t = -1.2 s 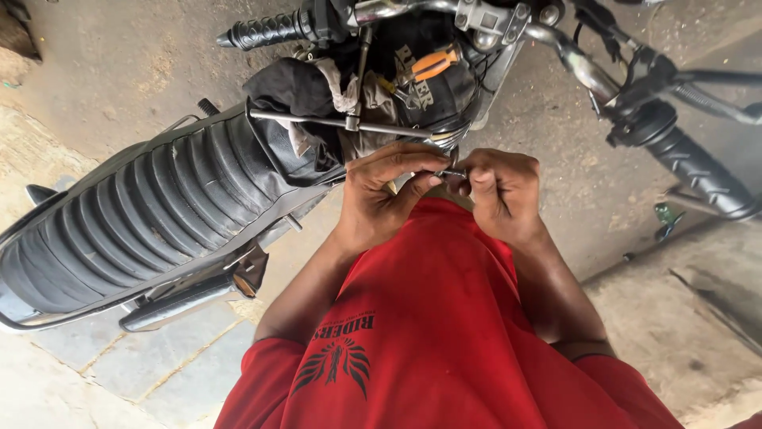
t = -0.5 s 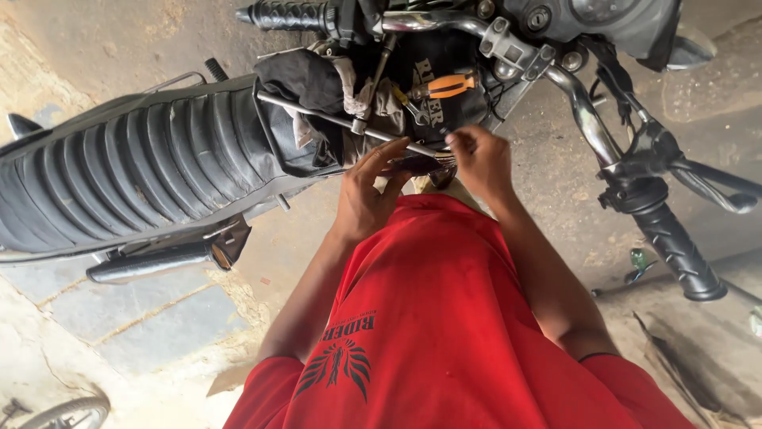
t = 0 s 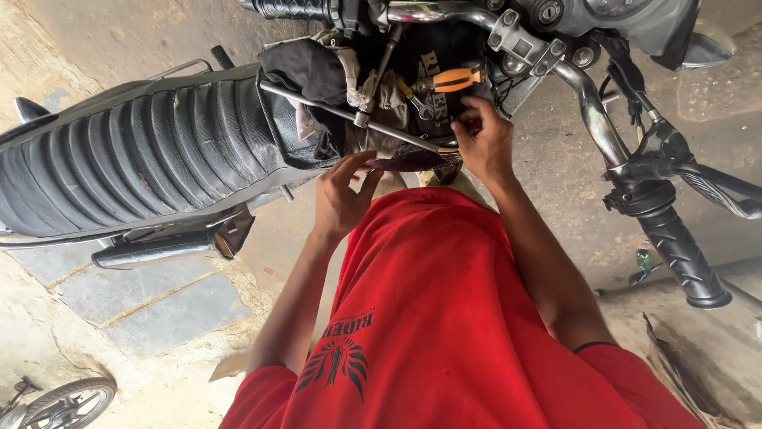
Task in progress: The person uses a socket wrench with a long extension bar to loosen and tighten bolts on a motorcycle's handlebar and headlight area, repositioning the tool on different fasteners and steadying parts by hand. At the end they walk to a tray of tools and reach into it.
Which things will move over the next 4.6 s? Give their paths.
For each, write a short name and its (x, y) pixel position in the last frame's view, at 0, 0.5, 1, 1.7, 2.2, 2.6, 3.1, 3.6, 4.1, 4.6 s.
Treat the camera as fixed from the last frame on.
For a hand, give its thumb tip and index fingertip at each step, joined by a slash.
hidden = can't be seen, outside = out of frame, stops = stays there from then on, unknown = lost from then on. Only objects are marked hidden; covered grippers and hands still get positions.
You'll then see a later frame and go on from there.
black cloth rag: (307, 81) (307, 81) (322, 63) (312, 75) (272, 80) (189, 10) (189, 10) (189, 10) (189, 10) hidden
left hand: (380, 172)/(378, 152) (327, 139)/(320, 118) (322, 130)/(314, 120) (328, 149)/(319, 132) (318, 176)/(298, 156) (436, 220)/(434, 214) (623, 234)/(614, 189) outside (738, 143)/(701, 121) (756, 153)/(733, 121)
right hand: (455, 122)/(461, 104) (455, 115)/(471, 96) (351, 134)/(340, 113) (341, 158)/(346, 124) (414, 270)/(431, 235) (480, 302)/(490, 283) (652, 262)/(660, 255) outside (686, 85)/(698, 15) (733, 36)/(707, 11)

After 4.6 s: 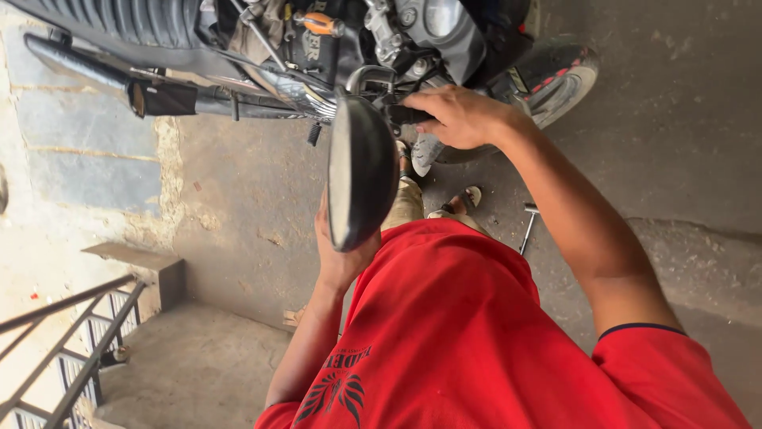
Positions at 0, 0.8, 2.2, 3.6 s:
left hand: (377, 214)/(358, 178) (369, 228)/(355, 198) (231, 149)/(214, 151) (570, 190)/(554, 187)
right hand: (418, 127)/(404, 101) (390, 158)/(403, 113) (538, 266)/(547, 252) (733, 106)/(731, 98)

